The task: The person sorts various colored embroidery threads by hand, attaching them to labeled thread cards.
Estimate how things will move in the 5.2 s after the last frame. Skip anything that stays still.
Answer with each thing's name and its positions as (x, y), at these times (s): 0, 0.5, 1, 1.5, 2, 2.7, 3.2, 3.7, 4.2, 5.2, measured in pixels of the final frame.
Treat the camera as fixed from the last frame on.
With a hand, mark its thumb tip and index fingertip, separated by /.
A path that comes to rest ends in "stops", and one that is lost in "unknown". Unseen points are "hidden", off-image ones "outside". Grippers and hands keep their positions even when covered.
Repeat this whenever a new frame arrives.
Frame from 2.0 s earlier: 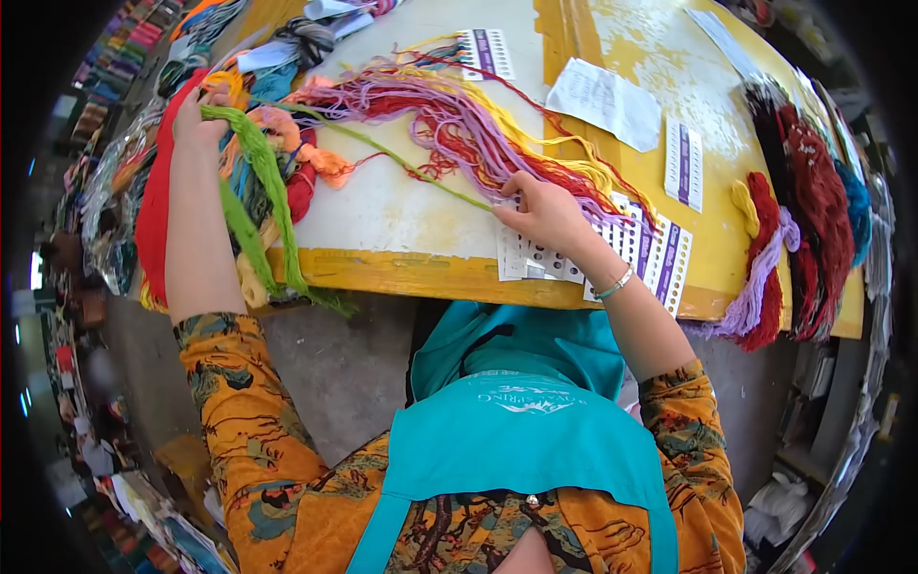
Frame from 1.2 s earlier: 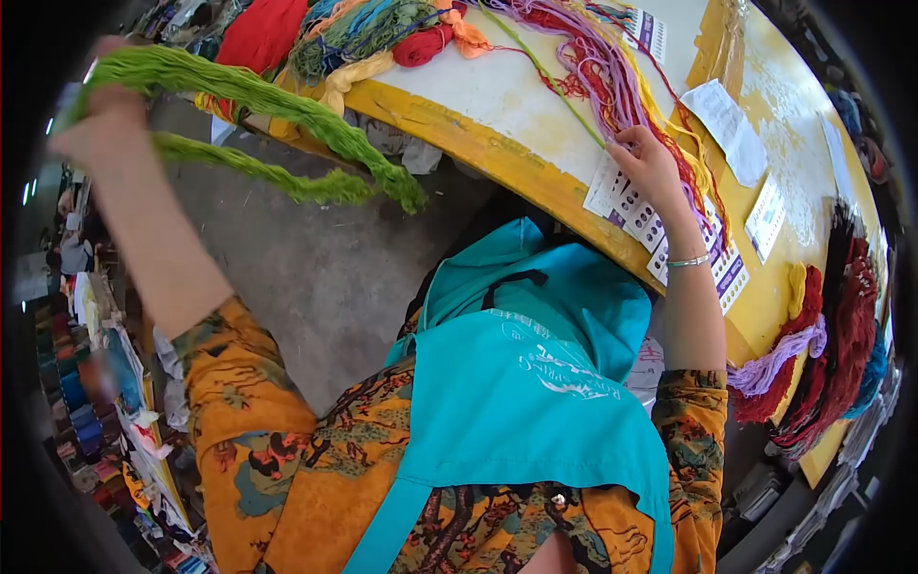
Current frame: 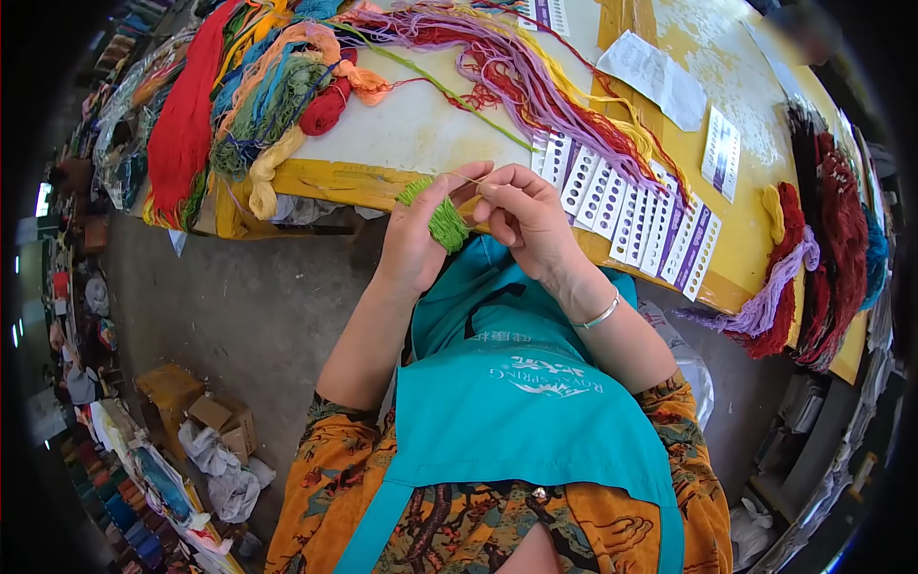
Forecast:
green embroidery thread skein: (443, 221) (451, 212) (452, 212) (454, 213) (434, 191) (364, 234) (301, 297) (243, 255) (365, 226) (479, 141)
green thread strand: hidden hidden hidden hidden (470, 172) (542, 169) (599, 206) (790, 242) (780, 242) (723, 262)
left hand: (437, 176)/(477, 165) (453, 170)/(487, 159) (455, 173)/(486, 161) (457, 173)/(487, 162) (470, 183)/(473, 156) (267, 211)/(265, 225) (200, 250)/(212, 256) (210, 245)/(211, 267) (273, 140)/(303, 96) (540, 131)/(547, 142)
right hand: (490, 187)/(489, 189) (465, 193)/(465, 190) (492, 182)/(489, 183) (482, 193)/(481, 191) (492, 188)/(495, 191) (663, 74)/(665, 92) unknown

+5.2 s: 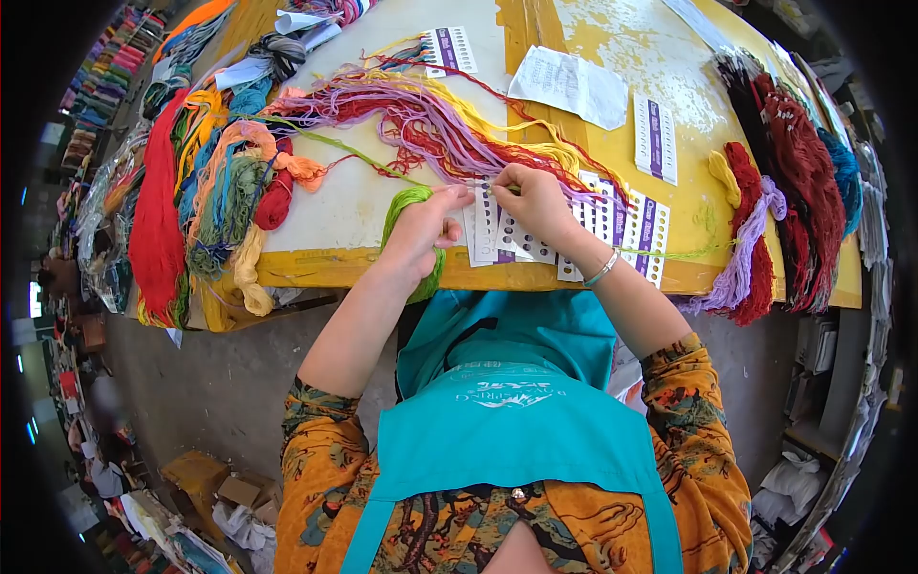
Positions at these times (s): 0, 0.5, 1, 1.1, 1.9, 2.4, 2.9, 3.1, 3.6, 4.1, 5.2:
green embroidery thread skein: (404, 210) (418, 208) (425, 195) (408, 195) (394, 248) (286, 209) (425, 221) (424, 228) (422, 234) (416, 235) (288, 381)
green thread strand: (667, 254) (665, 254) (662, 254) (654, 250) (463, 172) (380, 157) stops
green thread strand: hidden hidden hidden hidden hidden hidden hidden hidden (453, 195) (439, 187) (686, 192)
left hand: (455, 185)/(468, 191) (474, 196)/(482, 190) (478, 190)/(482, 192) (455, 192)/(458, 192) (430, 155)/(415, 167) (268, 96)/(287, 101) (420, 148)/(476, 149) (422, 162)/(476, 169) (415, 174)/(460, 176) (436, 194)/(449, 171) (184, 379)/(187, 376)
right hand: (497, 189)/(500, 186) (498, 190)/(501, 186) (495, 191)/(499, 186) (491, 192)/(498, 185) (481, 173)/(498, 178) (490, 191)/(497, 178) (438, 199)/(436, 193) (461, 191)/(456, 194) (474, 193)/(472, 193) (461, 194)/(462, 198) (863, 169)/(864, 160)

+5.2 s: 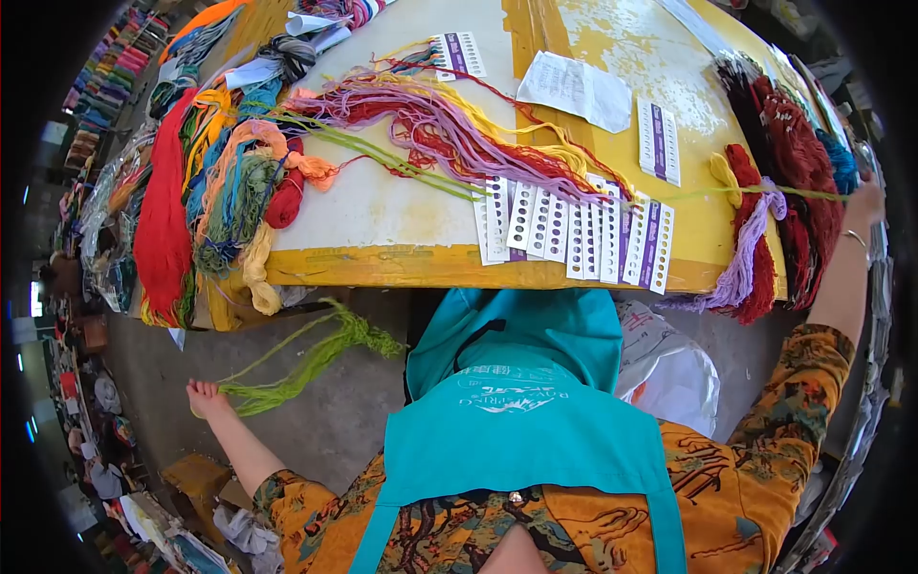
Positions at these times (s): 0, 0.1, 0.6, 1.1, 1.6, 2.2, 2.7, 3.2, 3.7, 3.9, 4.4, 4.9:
green embroidery thread skein: (294, 382) (290, 375) (427, 232) (454, 199) (468, 202) (474, 192) (470, 193) (461, 244) (320, 201) (348, 203) (457, 238) (459, 240)
green thread strand: (688, 194) (784, 205) (654, 195) (648, 196) (651, 196) (652, 195) (649, 195) (639, 202) (413, 158) (432, 166) (414, 154) (414, 154)
white and purple thread card: (525, 218) (525, 218) (525, 218) (533, 224) (546, 229) (548, 232) (541, 241) (545, 234) (544, 236) (544, 236) hidden hidden
left hand: (188, 378)/(192, 375) (188, 351)/(192, 340) (498, 207)/(508, 201) (502, 184)/(512, 187) (530, 204)/(525, 195) (524, 195)/(530, 198) (521, 197)/(525, 202) (515, 176)/(507, 186) (295, 100)/(306, 109) (353, 100)/(374, 108) (473, 162)/(510, 163) (477, 190)/(485, 167)
right hand: (861, 167)/(861, 158) (863, 152)/(864, 140) (537, 214)/(523, 186) (538, 181)/(537, 183) (544, 181)/(544, 181) (539, 193)/(539, 191) (520, 195)/(531, 191) (526, 177)/(531, 183) (534, 193)/(533, 184) (531, 193)/(530, 185) (477, 203)/(473, 202) (500, 194)/(501, 197)

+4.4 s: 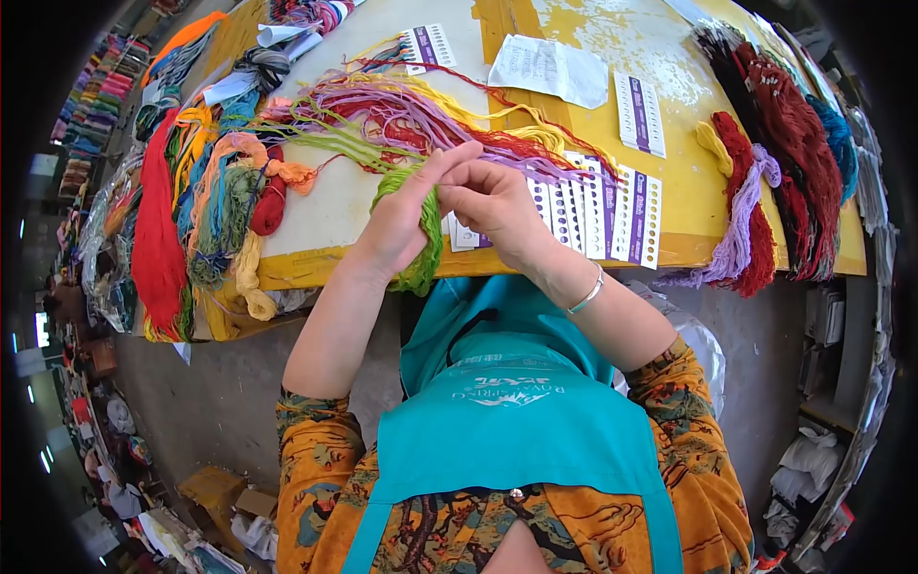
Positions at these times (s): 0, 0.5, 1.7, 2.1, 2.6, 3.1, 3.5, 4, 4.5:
green embroidery thread skein: (425, 227) (429, 229) (313, 304) (312, 314) (448, 202) (459, 187) (467, 179) (452, 176) (476, 174)
green thread strand: hidden (444, 170) (607, 173) (623, 176) (651, 182) (645, 187) (647, 184) stops
left hand: (431, 150)/(473, 147) (441, 177)/(450, 154) (194, 338)/(199, 342) (250, 250)/(268, 223) (507, 176)/(508, 184) (506, 179)/(516, 178) (521, 174)/(524, 173) (501, 179)/(507, 178) (533, 179)/(533, 186)
right hand: (442, 190)/(438, 190) (465, 179)/(467, 182) (767, 93)/(772, 104) (772, 99)/(763, 79) (526, 191)/(520, 178) (536, 175)/(538, 174) (535, 175)/(537, 173) (522, 180)/(526, 177) (521, 157)/(524, 164)

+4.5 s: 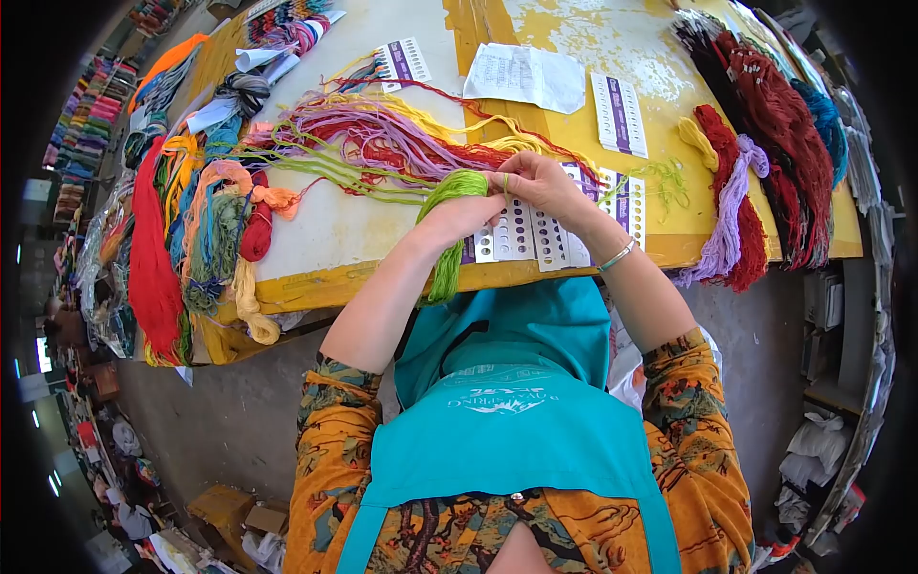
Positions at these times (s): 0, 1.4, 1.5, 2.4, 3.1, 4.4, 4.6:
green embroidery thread skein: (453, 191) (398, 192) (418, 197) (413, 230) (420, 250) (351, 294) (343, 301)
green thread strand: (625, 181) (480, 185) (484, 185) (365, 173) (385, 173) stops
green thread strand: hidden hidden hidden hidden (442, 213) (519, 217) (546, 225)
left hand: (510, 192)/(511, 198) (456, 191)/(457, 185) (469, 194)/(470, 185) (398, 158)/(447, 154) (417, 186)/(462, 177) (235, 260)/(234, 263) (194, 351)/(194, 351)
right hand: (496, 171)/(501, 177) (504, 190)/(503, 183) (504, 189)/(502, 182) (493, 186)/(491, 184) (462, 200)/(466, 206) (651, 93)/(657, 111) (764, 96)/(767, 106)

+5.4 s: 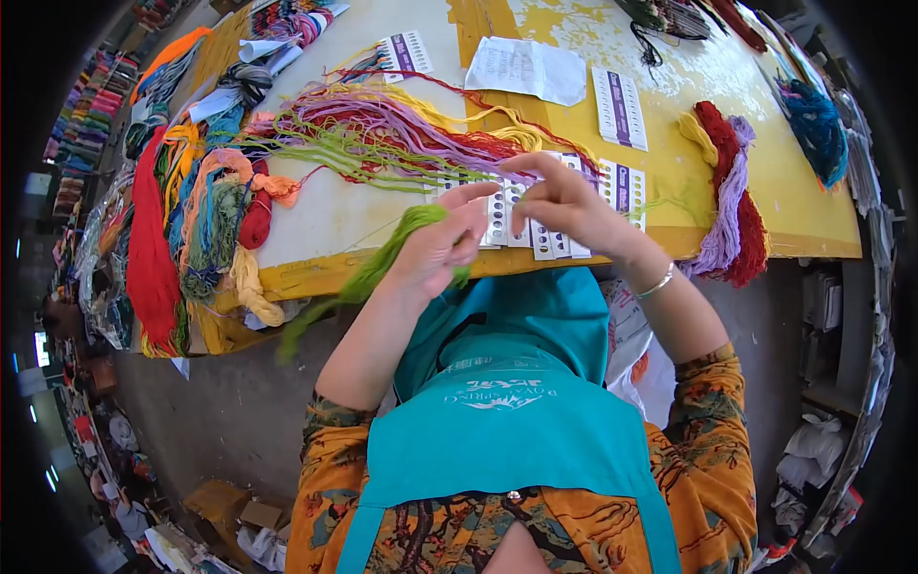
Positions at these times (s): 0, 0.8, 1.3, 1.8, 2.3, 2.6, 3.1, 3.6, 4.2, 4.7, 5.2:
green embroidery thread skein: (402, 237) (451, 197) (458, 193) (459, 185) (444, 180) (462, 178) (330, 223) (375, 204) (433, 229) (432, 230) (368, 258)
green thread strand: (653, 205) (644, 206) (646, 207) (647, 205) (644, 207) (642, 205) (417, 149) (442, 166) (362, 149) stops
green thread strand: hidden hidden hidden hidden hidden hidden hidden hidden (453, 173) (452, 174) (506, 178)
left hand: (472, 204)/(487, 192) (503, 188)/(507, 185) (512, 199)/(510, 181) (510, 186)/(517, 184) (497, 183)/(498, 189) (514, 180)/(520, 192) (311, 110)/(303, 123) (356, 124)/(399, 123) (422, 162)/(470, 169) (448, 183)/(461, 159) (256, 204)/(260, 205)
right hand: (529, 206)/(509, 169) (527, 173)/(527, 174) (530, 173)/(531, 172) (525, 181)/(528, 179) (510, 186)/(521, 180) (511, 162)/(520, 173) (517, 179)/(522, 178) (508, 179)/(510, 177) (474, 180)/(472, 184) (474, 180)/(473, 185) (587, 86)/(580, 98)

